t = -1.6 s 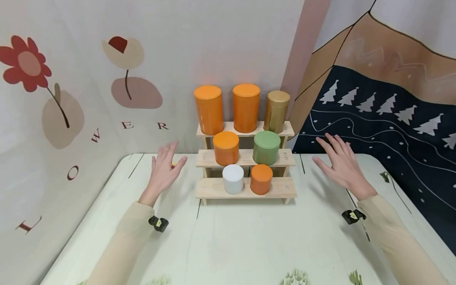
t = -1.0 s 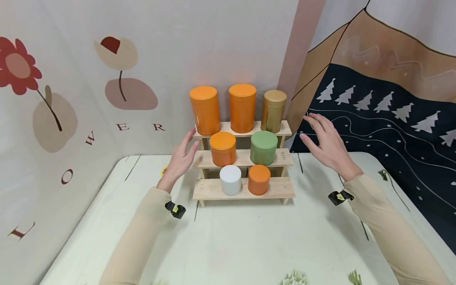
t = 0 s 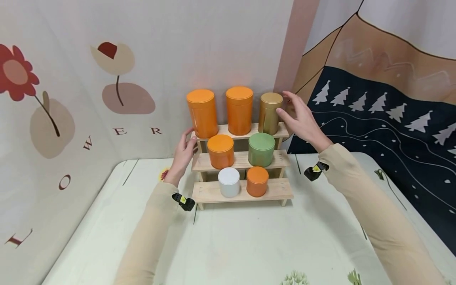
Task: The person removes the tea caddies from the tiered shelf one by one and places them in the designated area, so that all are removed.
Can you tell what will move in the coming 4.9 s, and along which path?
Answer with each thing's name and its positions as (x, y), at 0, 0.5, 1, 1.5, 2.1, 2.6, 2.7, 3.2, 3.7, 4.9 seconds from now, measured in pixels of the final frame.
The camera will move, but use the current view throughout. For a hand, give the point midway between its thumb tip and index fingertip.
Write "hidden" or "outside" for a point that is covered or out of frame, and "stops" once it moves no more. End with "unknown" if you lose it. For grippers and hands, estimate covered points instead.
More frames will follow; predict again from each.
gold tea caddy: (269, 113) (269, 113) (276, 113) (289, 116) (303, 123) (315, 135) (316, 137) (320, 149) (316, 161) (310, 166)
right hand: (274, 101) (267, 101) (275, 102) (288, 104) (304, 111) (315, 121) (316, 124) (320, 137) (318, 151) (317, 152)

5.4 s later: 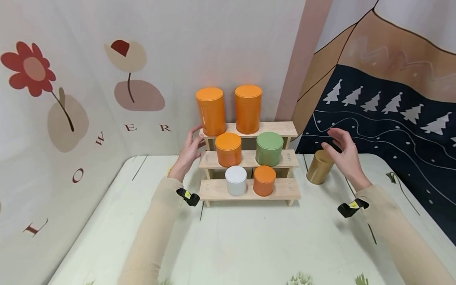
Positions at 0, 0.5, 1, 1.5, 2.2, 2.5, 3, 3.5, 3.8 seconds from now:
tall orange tea caddy: (248, 109) (248, 109) (248, 109) (248, 109) (248, 109) (248, 109) (247, 110) (256, 98) (265, 97)
right hand: (323, 136) (308, 122) (289, 111) (268, 103) (246, 92) (243, 92) (242, 92) (251, 80) (262, 78)

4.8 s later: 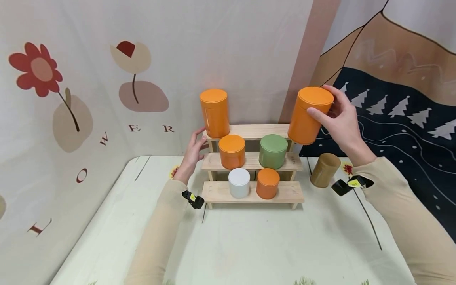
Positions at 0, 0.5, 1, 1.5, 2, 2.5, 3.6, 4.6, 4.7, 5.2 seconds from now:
tall orange tea caddy: (309, 116) (323, 129) (339, 141) (355, 149) (363, 149) (361, 158) (346, 169) stops
right hand: (311, 96) (327, 113) (346, 126) (363, 137) (379, 137) (374, 147) (355, 160) (356, 149) (354, 146) (328, 134)

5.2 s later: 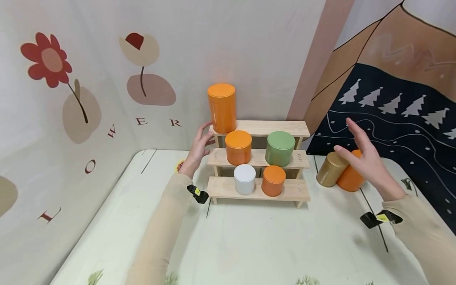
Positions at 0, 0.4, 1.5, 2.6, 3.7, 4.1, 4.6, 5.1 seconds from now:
tall orange tea caddy: (222, 108) (222, 108) (222, 108) (223, 108) (246, 103) (260, 99) (275, 106) (291, 112)
right hand: (337, 133) (313, 125) (254, 107) (218, 90) (245, 87) (263, 82) (276, 86) (294, 94)

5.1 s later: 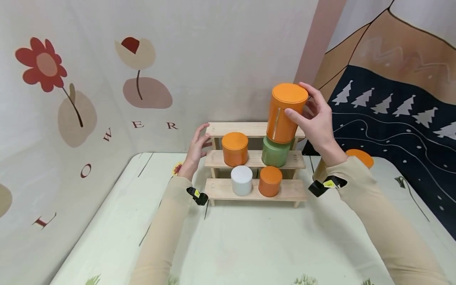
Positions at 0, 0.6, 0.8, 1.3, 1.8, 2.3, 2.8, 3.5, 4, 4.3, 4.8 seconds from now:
tall orange tea caddy: (286, 113) (311, 127) (319, 131) (334, 144) (350, 151) (373, 160) (390, 172) (392, 178) (387, 174) (384, 172) (379, 170)
right hand: (288, 95) (318, 109) (326, 115) (343, 130) (360, 139) (387, 149) (407, 161) (408, 168) (398, 165) (397, 163) (390, 162)

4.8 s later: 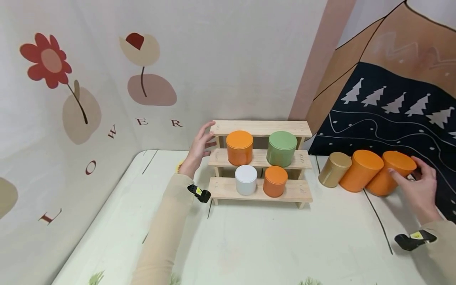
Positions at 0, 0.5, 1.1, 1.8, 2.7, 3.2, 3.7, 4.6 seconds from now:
left hand: (207, 126) (207, 126) (206, 126) (202, 133) (208, 154) stops
right hand: (400, 163) (395, 163) (401, 161) (396, 150) (333, 146) (298, 142) (281, 139) (283, 141)

